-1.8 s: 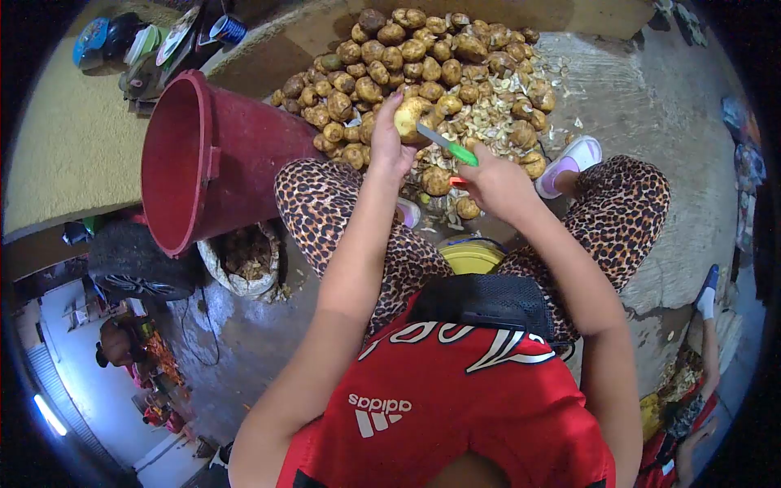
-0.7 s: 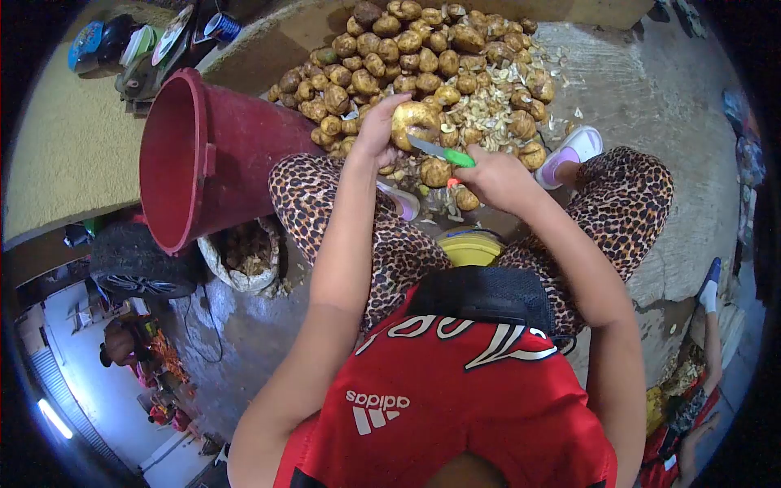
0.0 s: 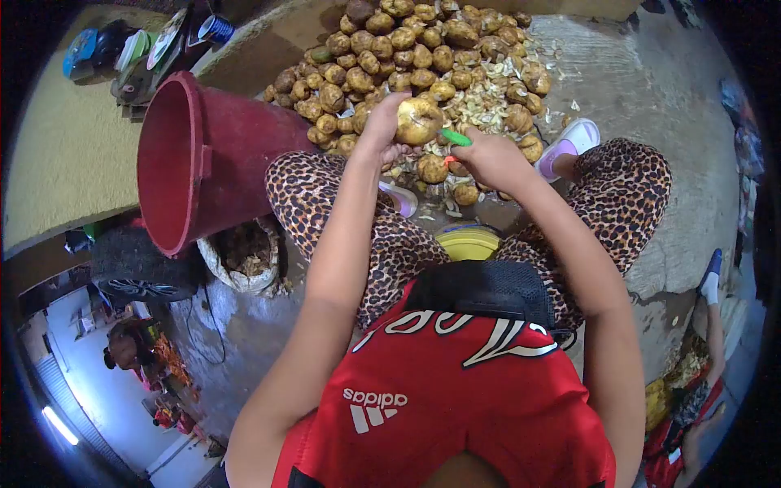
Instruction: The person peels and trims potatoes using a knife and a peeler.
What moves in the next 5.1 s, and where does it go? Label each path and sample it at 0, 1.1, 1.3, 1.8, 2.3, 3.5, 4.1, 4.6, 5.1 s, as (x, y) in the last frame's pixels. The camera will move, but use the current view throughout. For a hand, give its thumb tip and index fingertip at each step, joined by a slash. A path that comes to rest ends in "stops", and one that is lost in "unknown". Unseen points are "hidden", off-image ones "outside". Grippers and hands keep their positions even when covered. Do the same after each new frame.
large yellow-brown potato: (417, 121) (417, 97) (422, 100) (421, 96) (421, 108) (406, 92) (406, 87) (412, 87) (423, 95)
green-handled knife: (458, 138) (464, 124) (468, 124) (471, 113) (476, 122) (476, 126) (467, 122) (470, 120) (469, 127)
orange plastic peeler: (450, 160) (460, 170) (468, 173) (456, 162) (469, 167) (465, 169) (452, 160) (460, 170) (459, 179)
left hand: (407, 93)/(425, 105) (446, 119)/(412, 79) (448, 126)/(416, 83) (429, 107)/(417, 75) (439, 135)/(427, 89) (421, 113)/(411, 75) (423, 101)/(408, 64) (429, 102)/(419, 73) (437, 110)/(432, 80)
right hand: (465, 164)/(461, 156) (462, 160)/(473, 152) (472, 162)/(481, 156) (472, 150)/(474, 143) (475, 159)/(481, 153) (475, 164)/(484, 158) (461, 157)/(472, 152) (465, 161)/(475, 157) (463, 169)/(467, 166)

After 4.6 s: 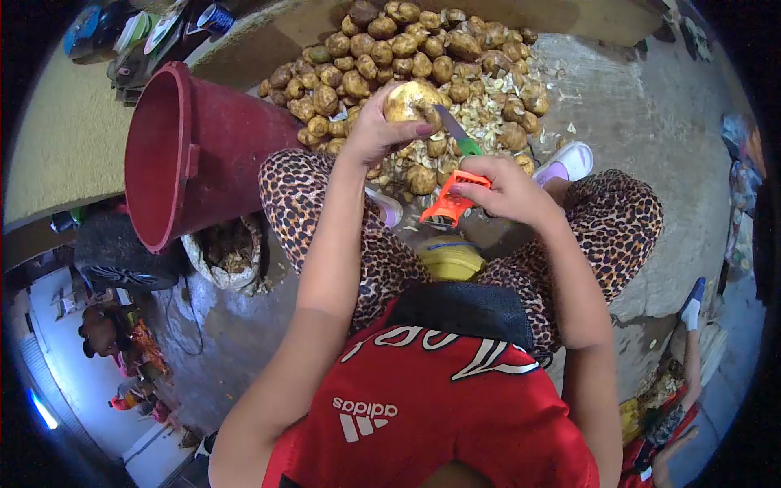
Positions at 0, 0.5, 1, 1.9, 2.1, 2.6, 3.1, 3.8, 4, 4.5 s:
large yellow-brown potato: (414, 107) (424, 116) (427, 113) (432, 117) (433, 114) (433, 118) (423, 115) (423, 120) stops
green-handled knife: (470, 149) (467, 155) (466, 148) (463, 154) (463, 150) (467, 152) (468, 147) (463, 150) (457, 159) (456, 151)
orange plastic peeler: (454, 199) (452, 208) (446, 196) (439, 193) (432, 188) (445, 206) (449, 175) (444, 200) (440, 217) (438, 210)
left hand: (430, 126)/(423, 92) (438, 135)/(434, 101) (447, 124)/(435, 98) (435, 132)/(437, 96) (437, 131)/(442, 97) (442, 143)/(443, 105) (443, 134)/(430, 98) (430, 136)/(431, 99) (427, 146)/(435, 111) (422, 133)/(433, 106)
right hand: (459, 191)/(470, 187) (457, 198)/(461, 194) (451, 187)/(456, 182) (453, 193)/(456, 188) (447, 187)/(453, 182) (458, 197)/(462, 193) (460, 178)/(466, 171) (455, 192)/(459, 186) (448, 204)/(450, 202) (447, 191)/(450, 196)

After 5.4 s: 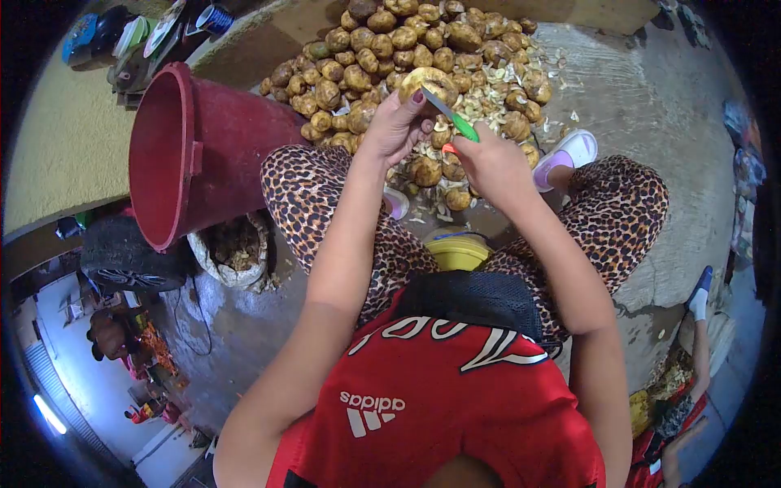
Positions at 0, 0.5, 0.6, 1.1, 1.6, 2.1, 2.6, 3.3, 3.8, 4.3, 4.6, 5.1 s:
large yellow-brown potato: (428, 91) (430, 93) (435, 95) (430, 93) (428, 98) (433, 102) (431, 97) (409, 95) (418, 105) (417, 104) (418, 106) (422, 108)
green-handled knife: (465, 128) (469, 127) (470, 126) (468, 122) (468, 121) (469, 126) (489, 118) (461, 144) (461, 142) (458, 136) stops
orange plastic peeler: (449, 149) (452, 149) (453, 147) (452, 135) (454, 139) (454, 173) (462, 165) (444, 162) (446, 161) (442, 155) (443, 156) (451, 178)
left hand: (419, 92)/(431, 91) (428, 99)/(433, 86) (438, 106)/(435, 87) (437, 101)/(433, 85) (435, 100)/(433, 92) (428, 100)/(437, 96) (431, 109)/(426, 85) (422, 126)/(404, 66) (433, 133)/(415, 87) (434, 131)/(410, 90) (440, 132)/(413, 90) (439, 131)/(419, 89)
right hand: (467, 155)/(464, 149) (466, 155)/(466, 148) (466, 154)/(466, 146) (469, 147)/(460, 137) (474, 144)/(463, 135) (464, 167)/(471, 161) (478, 160)/(483, 153) (461, 173)/(458, 163) (463, 169)/(459, 162) (458, 166)/(452, 156) (461, 164)/(453, 154) (461, 170)/(462, 162)

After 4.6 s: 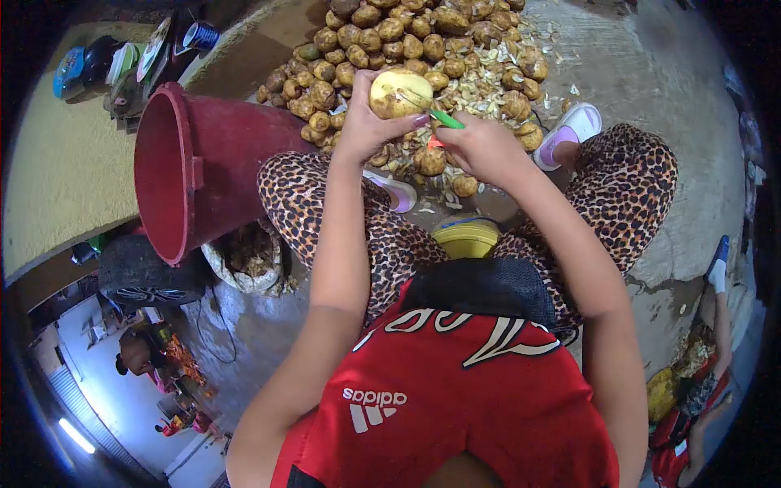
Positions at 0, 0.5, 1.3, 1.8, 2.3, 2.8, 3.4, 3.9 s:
orange plastic peeler: (434, 143) (443, 164) (446, 157) (444, 151) (442, 151) (438, 150) (436, 147) (443, 157)
left hand: (426, 119)/(394, 79) (425, 118)/(401, 78) (419, 119)/(402, 76) (420, 117)/(396, 72) (417, 119)/(397, 72) (417, 119)/(397, 76) (418, 116)/(397, 79) (416, 105)/(402, 76)
right hand: (454, 149)/(445, 140) (452, 155)/(453, 147) (459, 156)/(461, 146) (462, 158)/(458, 145) (460, 160)/(456, 150) (455, 158)/(453, 149) (459, 155)/(447, 143) (454, 155)/(454, 149)

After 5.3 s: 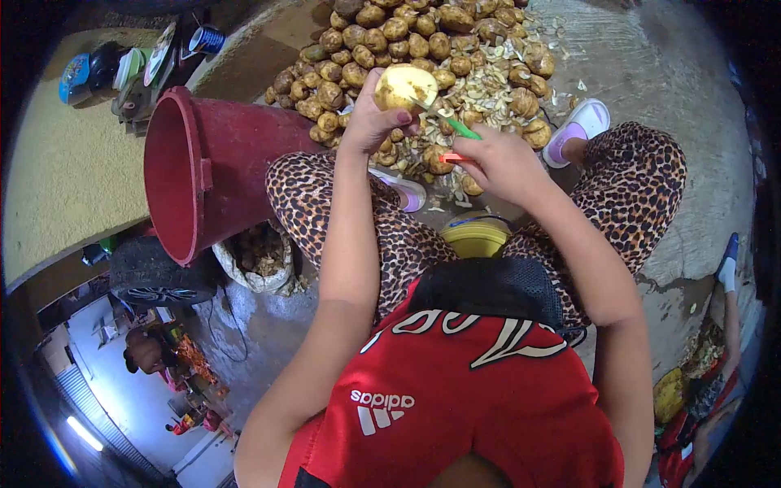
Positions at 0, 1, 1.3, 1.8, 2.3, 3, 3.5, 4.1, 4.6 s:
green-handled knife: (464, 129) (457, 127) (457, 123) (466, 117) (470, 110) (459, 121) (452, 121) (454, 121) (461, 117)
orange plastic peeler: (450, 157) (445, 150) (447, 148) (461, 160) (460, 167) (449, 180) (436, 183) (450, 182) (456, 176)
left hand: (413, 112)/(401, 74) (412, 100)/(398, 77) (413, 95)/(401, 72) (416, 92)/(416, 75) (401, 95)/(410, 69) (415, 103)/(418, 84) (422, 100)/(419, 74) (420, 99)/(419, 80) (412, 96)/(415, 81)
right hand: (466, 165)/(464, 152) (463, 157)/(455, 147) (455, 153)/(452, 144) (467, 152)/(473, 146) (465, 152)/(468, 150) (452, 164)/(458, 165) (441, 161)/(444, 163) (454, 152)/(455, 156) (459, 152)/(464, 157)

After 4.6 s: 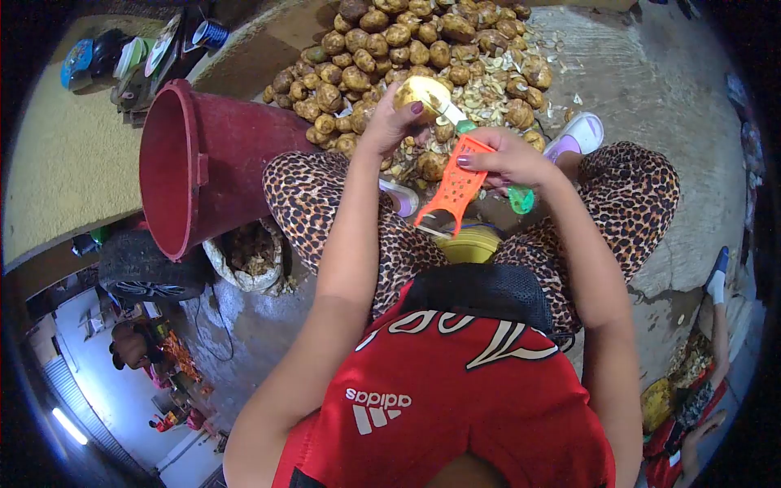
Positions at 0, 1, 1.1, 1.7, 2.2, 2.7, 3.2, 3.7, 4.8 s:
green-handled knife: (466, 128) (465, 126) (463, 127) (458, 121) (463, 123) (466, 118) (462, 124) (488, 115) (502, 126)
orange plastic peeler: (458, 185) (457, 153) (455, 154) (449, 160) (453, 140) (461, 150) (454, 146) (486, 153) (521, 173)
left hand: (418, 103)/(420, 88) (440, 120)/(422, 85) (439, 122)/(423, 83) (450, 122)/(424, 89) (447, 125)/(420, 94) (439, 113)/(411, 88) (442, 121)/(412, 84) (436, 118)/(415, 84) (422, 124)/(422, 87)
right hand: (462, 163)/(466, 168) (466, 156)/(468, 149) (465, 157)/(468, 150) (456, 153)/(457, 148) (475, 142)/(470, 138) (466, 149)/(468, 141) (469, 154)/(469, 145) (492, 149)/(495, 143) (520, 137)/(515, 140)

